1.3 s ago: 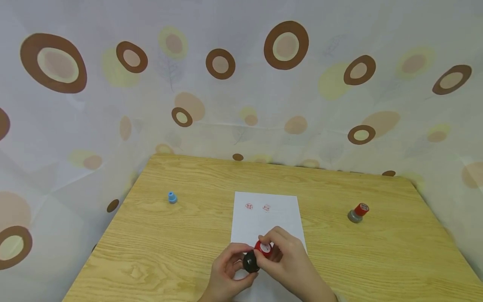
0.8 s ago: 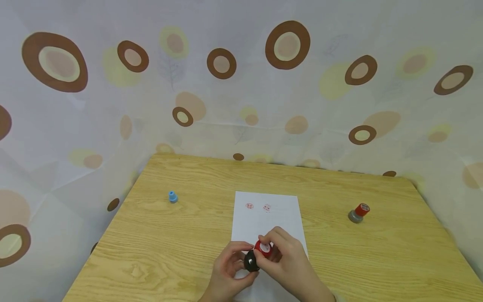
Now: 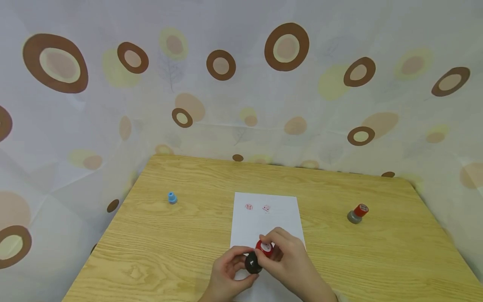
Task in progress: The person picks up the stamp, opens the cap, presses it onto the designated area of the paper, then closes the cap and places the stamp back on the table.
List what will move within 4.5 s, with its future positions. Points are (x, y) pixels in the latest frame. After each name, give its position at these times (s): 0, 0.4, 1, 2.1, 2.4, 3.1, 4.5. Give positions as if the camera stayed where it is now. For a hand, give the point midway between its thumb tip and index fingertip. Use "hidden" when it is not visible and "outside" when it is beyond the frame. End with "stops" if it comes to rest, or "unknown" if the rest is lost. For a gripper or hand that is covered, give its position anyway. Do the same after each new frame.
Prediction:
red-topped stamp with black base: (259, 255) (258, 254) (258, 252) (331, 206) (334, 206) stops
left hand: (260, 258) (260, 256) (259, 255) (221, 234) (202, 223) (174, 210) (183, 200)
right hand: (264, 246) (262, 244) (254, 246) (328, 200) (333, 200) (335, 200) (281, 232)

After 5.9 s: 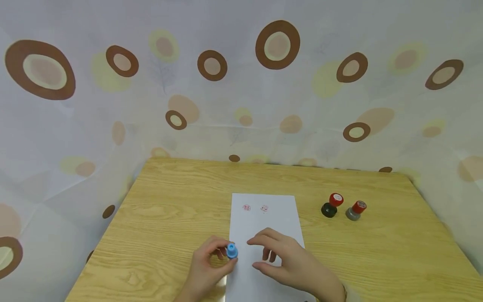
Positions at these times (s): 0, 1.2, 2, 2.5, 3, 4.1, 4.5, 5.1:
small blue stamp: (232, 250) (251, 266) (252, 270) (255, 267) (273, 229) (283, 206) (282, 207) (281, 209)
round blue stamp cap: (232, 255) (246, 268) (247, 273) (246, 278) (246, 270) (248, 272) stops
left hand: (241, 248) (255, 265) (255, 273) (253, 268) (254, 262) (259, 267) stops
right hand: (256, 250) (253, 264) (254, 269) (257, 266) (273, 227) (285, 203) stops

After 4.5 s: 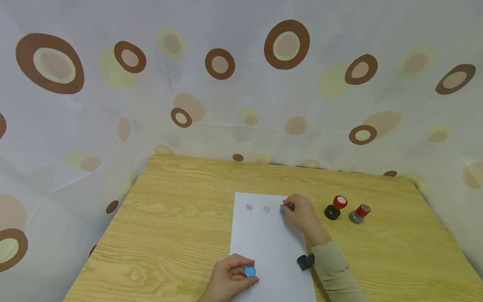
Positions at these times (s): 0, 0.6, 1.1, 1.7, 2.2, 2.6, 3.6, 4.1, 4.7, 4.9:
small blue stamp: (285, 208) (284, 210) (283, 210) (283, 210) (284, 209) (284, 208) (279, 226) (264, 239) stops
round blue stamp cap: (250, 271) (251, 272) (250, 272) (251, 273) (250, 272) (251, 272) (258, 247) (258, 246) (257, 240) (259, 242)
left hand: (261, 268) (261, 268) (261, 268) (261, 268) (261, 268) (261, 267) (266, 240) (268, 235) stops
right hand: (287, 204) (287, 204) (286, 204) (286, 204) (286, 204) (287, 200) (286, 216) (271, 229) (269, 234) (269, 237)

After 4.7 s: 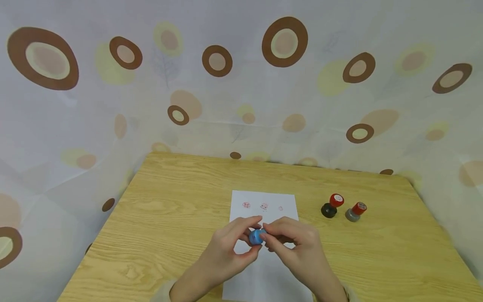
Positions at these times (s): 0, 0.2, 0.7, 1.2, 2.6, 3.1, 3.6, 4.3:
small blue stamp: (258, 237) (259, 239) (258, 240) (274, 234) (349, 219) (359, 226) (338, 227) (328, 227)
round blue stamp cap: (254, 238) (255, 240) (255, 241) (271, 235) (345, 221) (354, 228) (334, 229) (325, 230)
left hand: (265, 229) (267, 232) (268, 237) (263, 249) (251, 258) stops
right hand: (266, 232) (266, 235) (265, 238) (280, 228) (350, 213) (359, 219) (338, 219) (328, 220)

